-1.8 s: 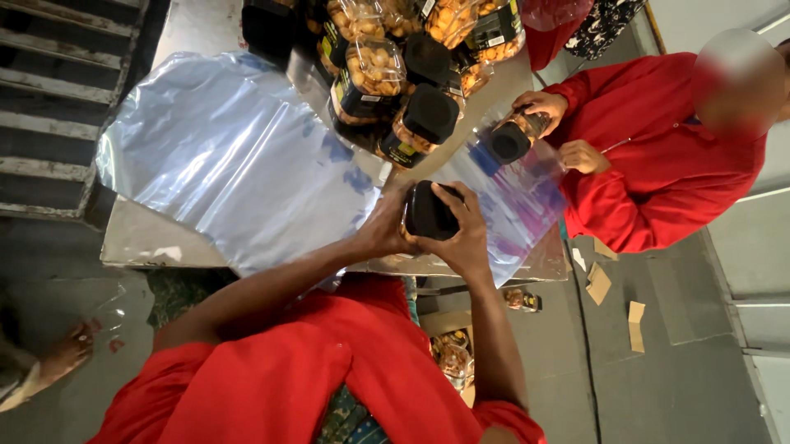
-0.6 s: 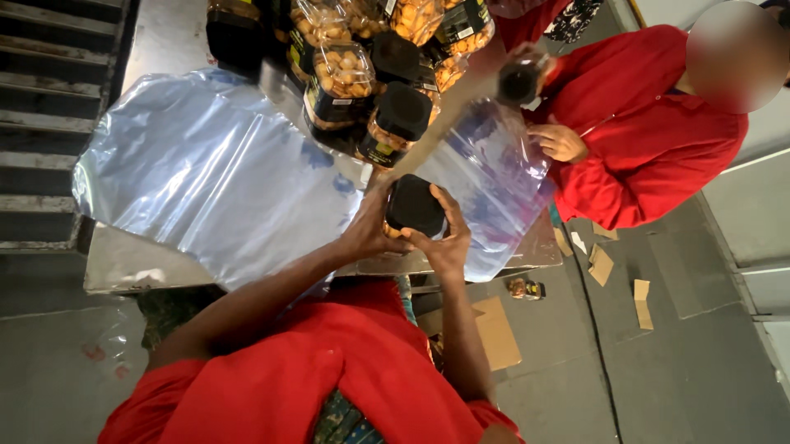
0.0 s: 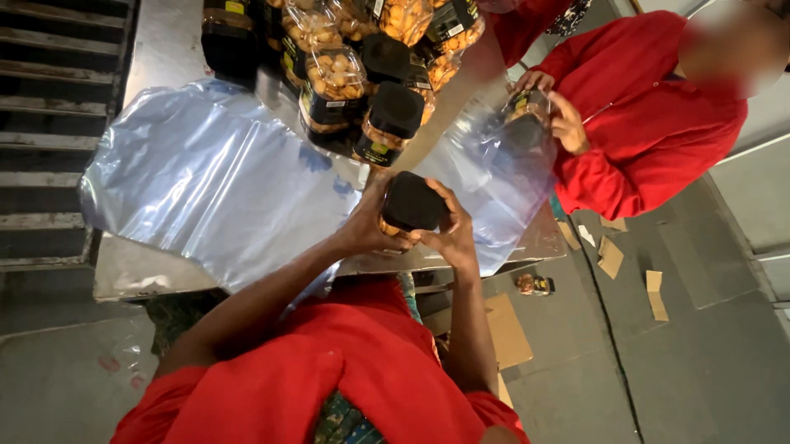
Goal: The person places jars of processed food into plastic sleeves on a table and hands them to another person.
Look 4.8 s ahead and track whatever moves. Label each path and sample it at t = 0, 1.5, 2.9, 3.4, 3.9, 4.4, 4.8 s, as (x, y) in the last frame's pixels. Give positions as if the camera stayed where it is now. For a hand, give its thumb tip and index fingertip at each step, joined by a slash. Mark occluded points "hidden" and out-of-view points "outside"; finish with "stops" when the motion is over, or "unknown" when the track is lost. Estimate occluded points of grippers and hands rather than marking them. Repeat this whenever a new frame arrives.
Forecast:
left hand: (410, 245)/(402, 174) (410, 239)/(396, 172) (410, 244)/(396, 174) (413, 243)/(396, 174) (411, 240)/(398, 176) (412, 241)/(399, 175) (273, 212)/(207, 189)
right hand: (411, 234)/(429, 181) (388, 223)/(419, 179) (415, 232)/(420, 178) (403, 230)/(419, 187) (401, 229)/(422, 187) (404, 227)/(424, 191) (464, 249)/(465, 203)

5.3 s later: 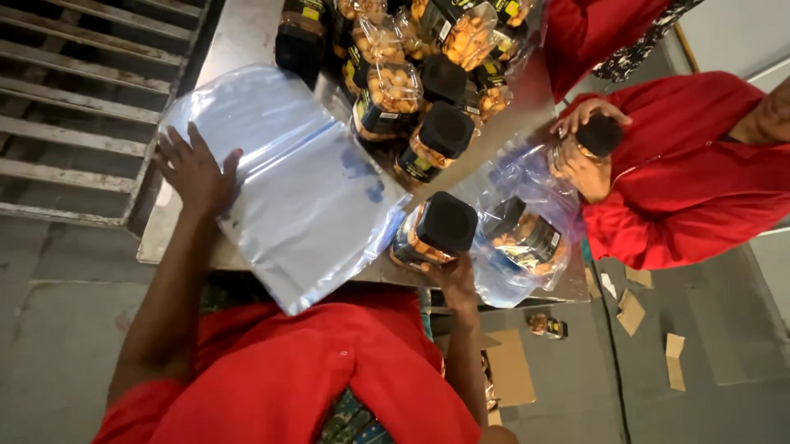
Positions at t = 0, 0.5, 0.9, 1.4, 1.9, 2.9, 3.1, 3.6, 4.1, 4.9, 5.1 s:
snack jar with black lid: (434, 233) (427, 238) (426, 239) (392, 250) (353, 276) (371, 248) (348, 261) (330, 204) (293, 219) (297, 179) (295, 165)
clear plastic sleeve: (284, 185) (273, 194) (273, 199) (265, 202) (265, 201) (262, 205) (255, 205) (261, 195) (259, 188) (263, 191) (265, 185)
left hand: (240, 154)/(185, 124) (325, 261)/(315, 257) (329, 269)/(320, 264) (320, 262)/(321, 260) (314, 243)/(320, 240) (293, 257)/(307, 207) (320, 252)/(329, 210) (315, 278)/(348, 244) (313, 266)/(345, 235) (342, 277)/(370, 246) (351, 286)/(382, 253)
right hand: (421, 265)/(438, 238) (414, 272)/(430, 242) (409, 265)/(440, 232) (383, 287)/(421, 224) (358, 312)/(363, 237) (365, 270)/(385, 211) (345, 280)/(351, 218) (365, 199)/(347, 196) (320, 230)/(307, 169) (321, 189)/(338, 140) (334, 157)/(270, 164)

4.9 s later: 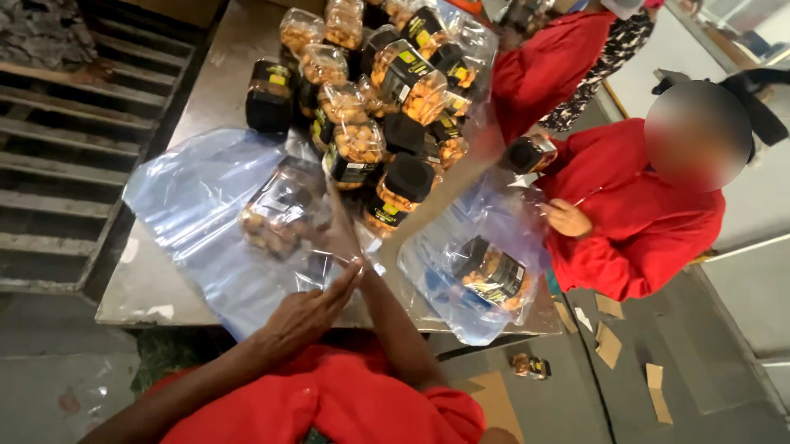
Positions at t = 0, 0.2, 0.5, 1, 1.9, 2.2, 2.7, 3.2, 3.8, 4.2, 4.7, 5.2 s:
snack jar with black lid: (284, 207) (281, 199) (281, 170) (270, 168) (255, 153) (234, 144) stops
snack jar with black lid: (397, 194) (397, 194) (397, 194) (397, 194) (397, 194) (397, 194) (394, 188) (416, 199) (407, 247) (409, 245) (412, 240) (410, 267)
clear plastic sleeve: (249, 228) (250, 223) (253, 221) (270, 226) (266, 235) (258, 231) (253, 228) (248, 228) (246, 218) stops
left hand: (327, 308)/(353, 275) (336, 316)/(364, 281) (319, 330)/(351, 299) (332, 319)/(362, 289) (323, 307)/(347, 272) (325, 300)/(346, 270) (318, 309)/(344, 271) (353, 297)/(371, 272) (402, 285)/(390, 225) (409, 287)/(388, 213) (417, 270)/(393, 218) (406, 306)/(411, 241)
right hand: (304, 223)/(319, 180) (316, 195)/(255, 205) (254, 204)/(290, 169) (268, 186)/(283, 181) (247, 203)/(284, 170) (305, 235)/(315, 204) (396, 192)/(421, 155) (466, 202)/(440, 198) (431, 241)/(428, 228) (440, 259)/(438, 213) (389, 253)/(422, 219) (409, 301)/(405, 243)

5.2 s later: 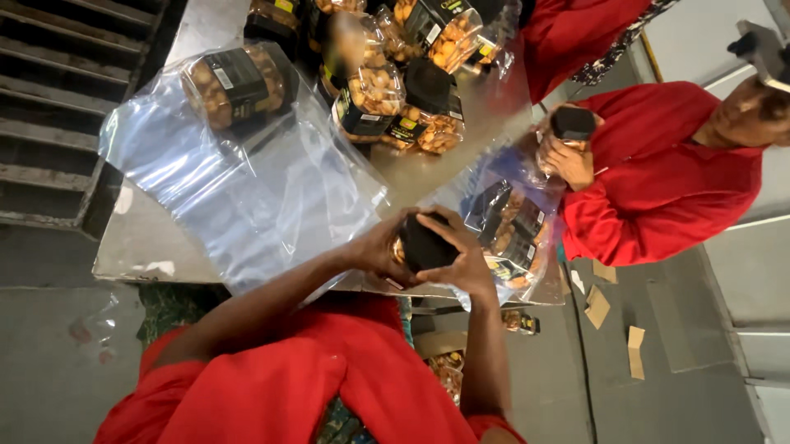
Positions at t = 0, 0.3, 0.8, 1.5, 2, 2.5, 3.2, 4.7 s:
snack jar with black lid: (423, 243) (429, 231) (422, 237) (426, 229) (417, 244) (419, 245) (420, 240) (434, 226)
left hand: (412, 282)/(425, 212) (427, 263)/(417, 202) (410, 272)/(425, 205) (418, 266)/(416, 196) (401, 280)/(423, 209) (409, 276)/(411, 211) (412, 263)/(407, 208) (427, 268)/(423, 191)
right hand: (416, 278)/(420, 216) (400, 244)/(439, 205) (422, 274)/(419, 212) (448, 243)/(448, 199) (406, 287)/(412, 219) (398, 282)/(415, 219) (393, 265)/(420, 212) (494, 245)/(474, 209)

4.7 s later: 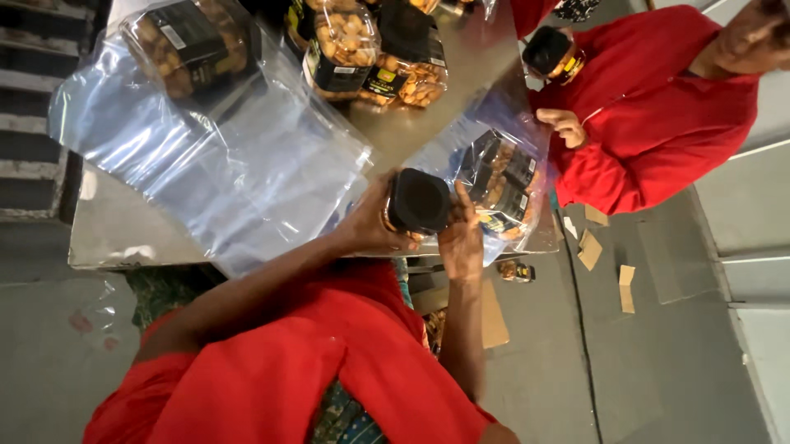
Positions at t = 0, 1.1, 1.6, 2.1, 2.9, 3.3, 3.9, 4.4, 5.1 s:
left hand: (413, 248)/(403, 168) (411, 241)/(400, 176) (417, 239)/(402, 176) (409, 249)/(408, 164) (405, 253)/(408, 169) (410, 250)/(409, 184) (412, 246)/(403, 185) (411, 244)/(399, 185) (411, 222)/(412, 166)
right hand: (480, 217)/(458, 182) (392, 234)/(422, 184) (394, 231)/(426, 184) (466, 228)/(447, 196) (393, 236)/(420, 182) (394, 242)/(418, 187) (392, 240)/(417, 188) (388, 240)/(415, 189) (400, 244)/(413, 215)

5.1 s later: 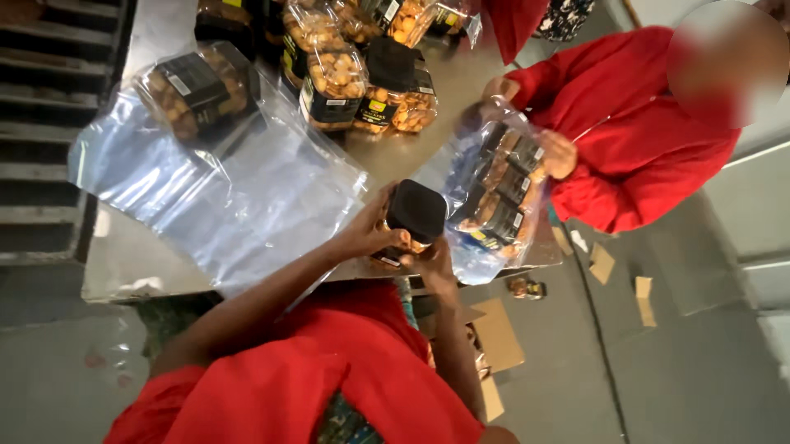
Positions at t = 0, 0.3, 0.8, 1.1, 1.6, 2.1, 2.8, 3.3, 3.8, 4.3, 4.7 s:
snack jar with black lid: (409, 222) (404, 227) (411, 229) (421, 235) (421, 250) (378, 273) (328, 215) (267, 165) (241, 146) stops
snack jar with black lid: (333, 86) (333, 86) (333, 86) (333, 86) (333, 86) (333, 86) (333, 86) (333, 86) (333, 86) (339, 103) (354, 135)
clear plastic sleeve: (225, 183) (225, 183) (236, 188) (243, 192) (242, 194) (227, 196) (227, 196) (230, 193) (224, 204) stops
left hand: (406, 234)/(403, 181) (354, 257)/(360, 222) (319, 275)/(320, 256) (329, 270)/(342, 245) (335, 255)/(330, 231) (310, 261)/(312, 231) (311, 261)/(324, 223) (313, 269)/(326, 232) (308, 282)/(320, 238) (334, 305)/(352, 279) (334, 300)/(346, 281)
right hand: (399, 257)/(409, 228) (394, 258)/(411, 228) (396, 254)/(421, 224) (423, 247)/(440, 224) (433, 254)/(433, 228) (394, 274)/(399, 237) (354, 210)/(344, 196) (315, 149)/(297, 142) (328, 228)/(314, 209) (338, 110)/(333, 50) (352, 143)/(349, 90)

